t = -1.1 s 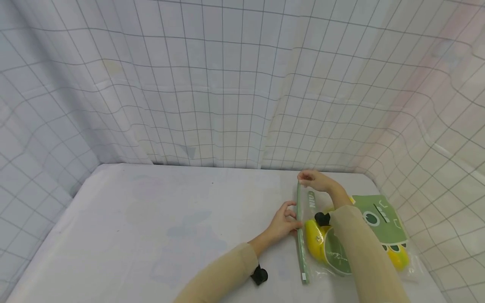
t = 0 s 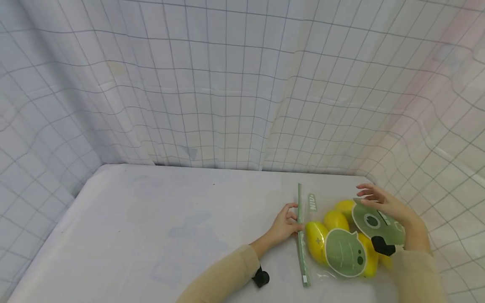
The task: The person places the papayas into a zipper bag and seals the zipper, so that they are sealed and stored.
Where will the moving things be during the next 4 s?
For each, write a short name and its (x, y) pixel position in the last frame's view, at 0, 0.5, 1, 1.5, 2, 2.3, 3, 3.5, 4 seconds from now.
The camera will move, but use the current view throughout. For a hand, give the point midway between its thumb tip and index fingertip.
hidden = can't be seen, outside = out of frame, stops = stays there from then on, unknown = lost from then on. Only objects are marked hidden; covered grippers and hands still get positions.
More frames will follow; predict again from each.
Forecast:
clear zipper bag with green dinosaur print holding yellow papayas: (355, 236) (355, 236) (355, 235) (353, 236) (338, 234) (321, 233) (278, 231) (252, 232) (235, 235)
left hand: (294, 216) (294, 216) (293, 216) (293, 216) (278, 214) (262, 213) (219, 210) (194, 210) (178, 214)
right hand: (351, 195) (385, 214) (393, 224) (390, 226) (373, 225) (360, 226) (317, 223) (294, 226) (280, 228)

